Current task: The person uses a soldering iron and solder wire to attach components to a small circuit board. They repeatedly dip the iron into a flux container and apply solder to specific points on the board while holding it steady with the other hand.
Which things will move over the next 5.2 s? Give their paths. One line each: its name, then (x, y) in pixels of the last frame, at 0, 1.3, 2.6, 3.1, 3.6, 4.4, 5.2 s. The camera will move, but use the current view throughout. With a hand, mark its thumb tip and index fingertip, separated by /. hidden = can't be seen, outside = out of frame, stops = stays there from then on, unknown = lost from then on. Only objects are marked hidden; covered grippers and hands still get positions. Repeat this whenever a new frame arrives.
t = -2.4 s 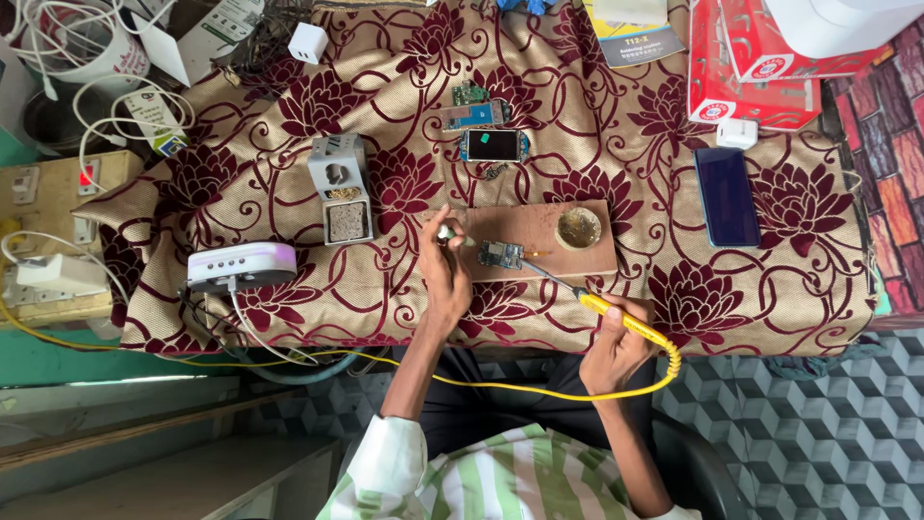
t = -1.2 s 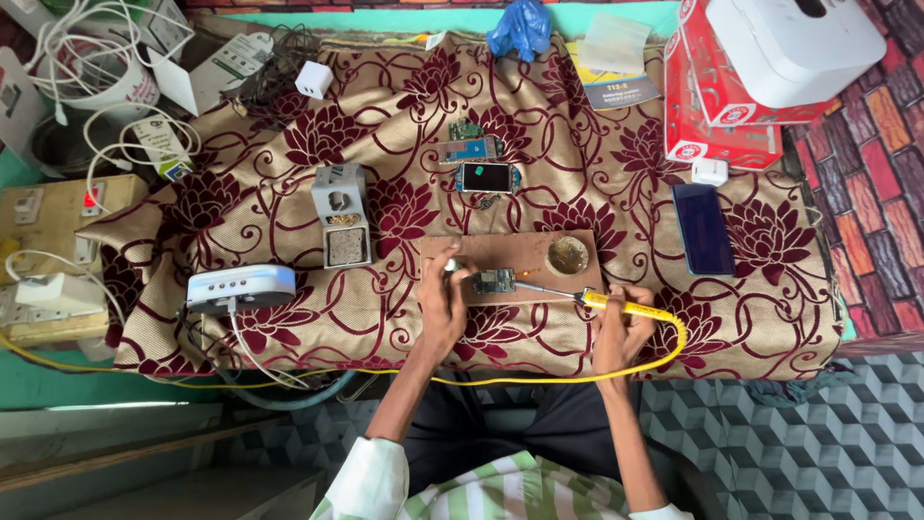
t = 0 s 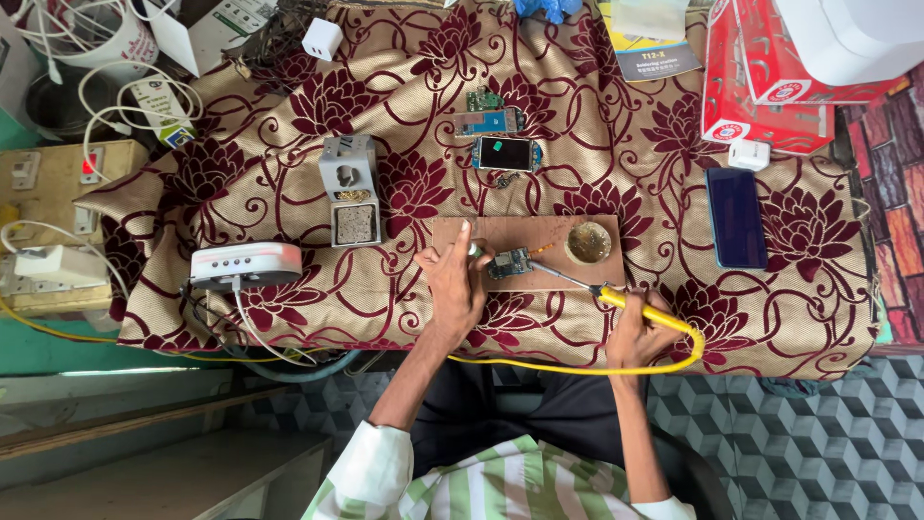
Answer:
yellow soldering iron: (612, 296) (596, 276) (644, 306) (629, 294) (636, 298) (588, 316) (598, 263)
green screwdriver with white cap: (475, 251) (471, 237) (459, 229) (461, 232) (459, 233) (459, 229) (460, 222)
left hand: (478, 256)/(463, 225) (481, 253)/(460, 210) (465, 246)/(442, 202) (469, 245)/(445, 204) (468, 248)/(443, 202) (468, 252)/(439, 198) (466, 249)/(441, 193)
right hand: (635, 293)/(629, 313) (613, 291)/(607, 273) (645, 324)/(659, 306) (628, 308)/(637, 295) (642, 320)/(659, 301) (597, 325)/(601, 311) (609, 250)/(609, 262)

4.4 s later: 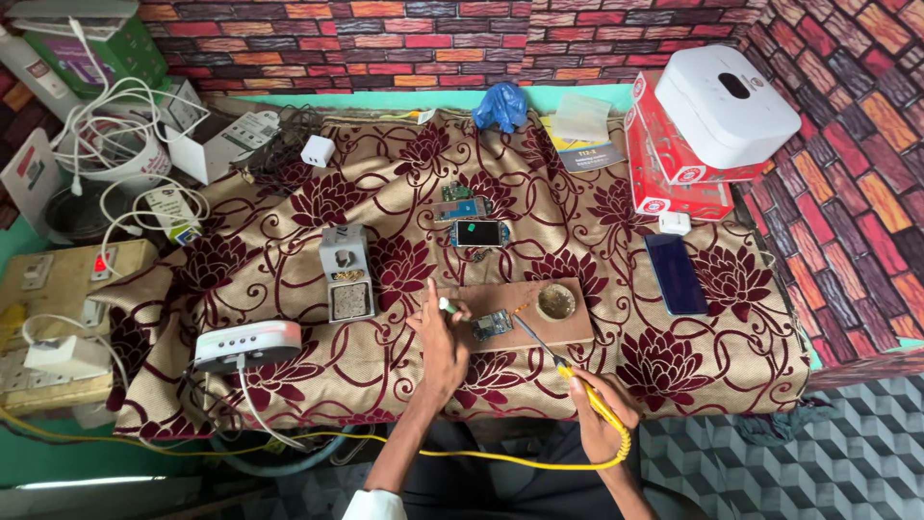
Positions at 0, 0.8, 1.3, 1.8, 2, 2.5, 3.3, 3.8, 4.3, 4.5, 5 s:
yellow soldering iron: (567, 373) (568, 324) (536, 349) (559, 366) (555, 375) (552, 384) (607, 366) (598, 357) (599, 354) (599, 358) (595, 376)
right hand: (576, 380)/(578, 367) (575, 312)/(578, 323) (531, 361)/(531, 345) (567, 396)/(562, 363) (571, 414)/(548, 376) (564, 433)/(548, 387) (609, 381)/(617, 359) (594, 366)/(604, 349) (597, 363)/(605, 349) (598, 367)/(607, 355) (603, 398)/(605, 374)

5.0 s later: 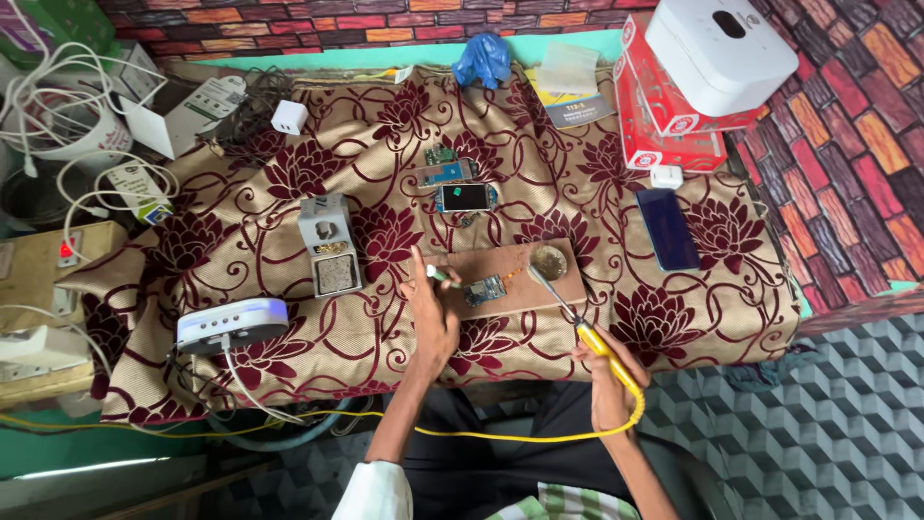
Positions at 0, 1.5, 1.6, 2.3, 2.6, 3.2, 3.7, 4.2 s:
yellow soldering iron: (586, 332) (569, 302) (563, 296) (556, 280) (568, 305) (568, 323) (564, 343) (568, 337)
right hand: (595, 352)/(596, 330) (571, 287)/(583, 308) (564, 286)/(576, 303) (552, 263)/(569, 287) (581, 292)/(584, 309) (579, 314)/(580, 332) (572, 346)/(571, 344) (574, 343)/(577, 328)

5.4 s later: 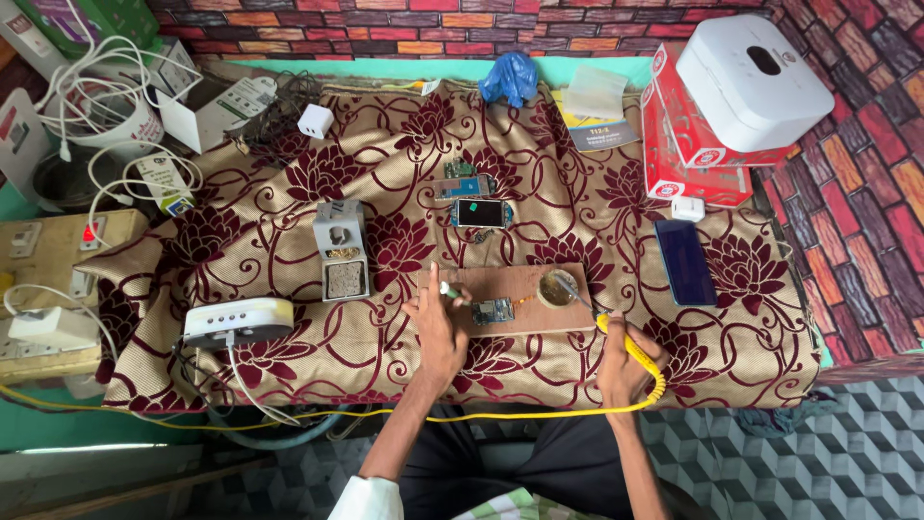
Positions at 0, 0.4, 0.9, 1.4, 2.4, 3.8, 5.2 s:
yellow soldering iron: (606, 325) (607, 331) (607, 336) (606, 359) (593, 340) (568, 311) (545, 317)
right hand: (616, 315)/(616, 322) (619, 320)/(615, 324) (616, 326)/(613, 331) (619, 363)/(596, 365) (606, 329)/(597, 339) (571, 299)/(576, 322) (516, 310)/(543, 314)

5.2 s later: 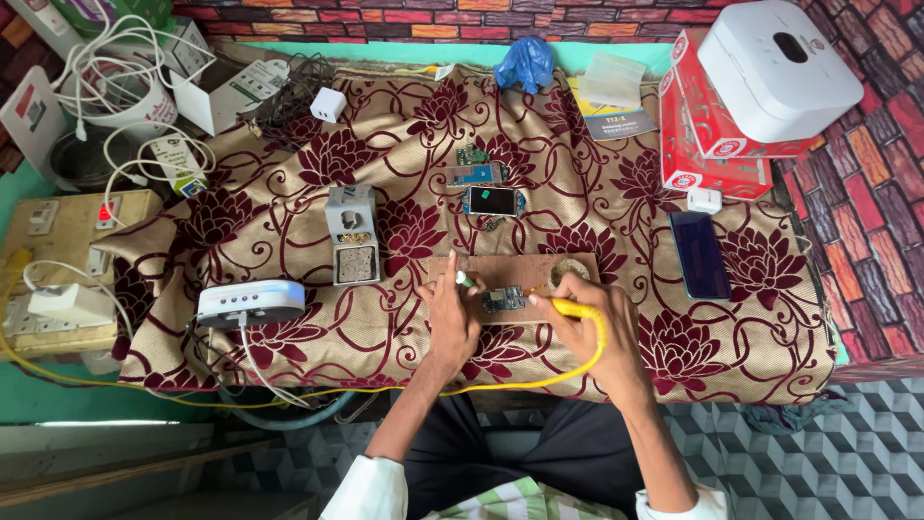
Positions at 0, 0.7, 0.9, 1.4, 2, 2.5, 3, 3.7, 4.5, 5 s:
yellow soldering iron: (563, 306) (554, 363) (555, 369) (559, 370) (590, 364) (622, 331) (606, 326) (630, 326) (606, 329) (589, 325)
right hand: (534, 299)/(562, 303) (551, 383)/(553, 366) (554, 392)/(555, 375) (568, 399)/(551, 374) (582, 379)/(598, 358) (617, 334)/(630, 324) (604, 330)/(615, 320) (647, 331)/(636, 323) (624, 324)/(609, 332) (596, 318)/(596, 319)

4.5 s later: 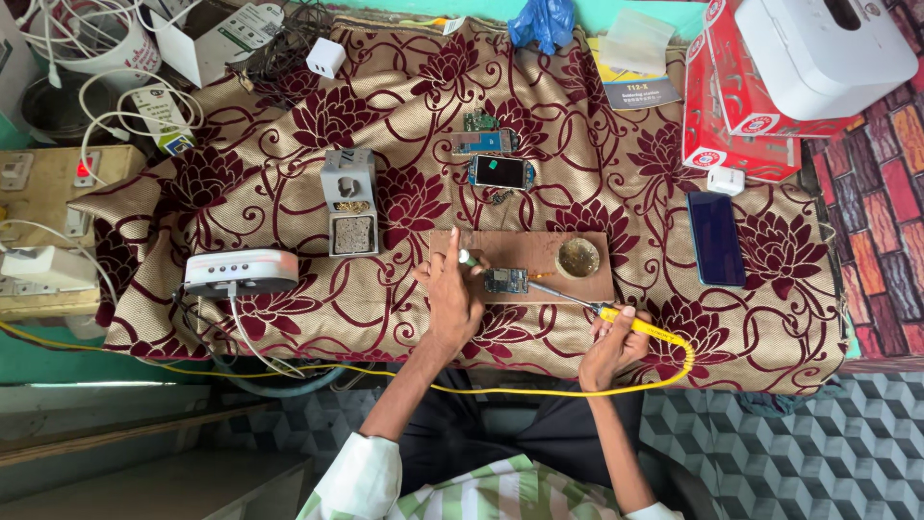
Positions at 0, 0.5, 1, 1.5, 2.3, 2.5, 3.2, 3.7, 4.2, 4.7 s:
yellow soldering iron: (611, 313) (594, 311) (546, 348) (571, 331) (555, 337) (559, 342) (549, 355) (622, 335) (604, 343) (599, 347)
right hand: (630, 310)/(613, 316) (602, 304)/(601, 304) (546, 364)/(547, 346) (557, 344)/(576, 322) (554, 360)/(557, 332) (558, 364)/(561, 335) (548, 392)/(544, 357) (646, 344)/(628, 333) (626, 337)/(610, 347) (616, 348)/(611, 342)

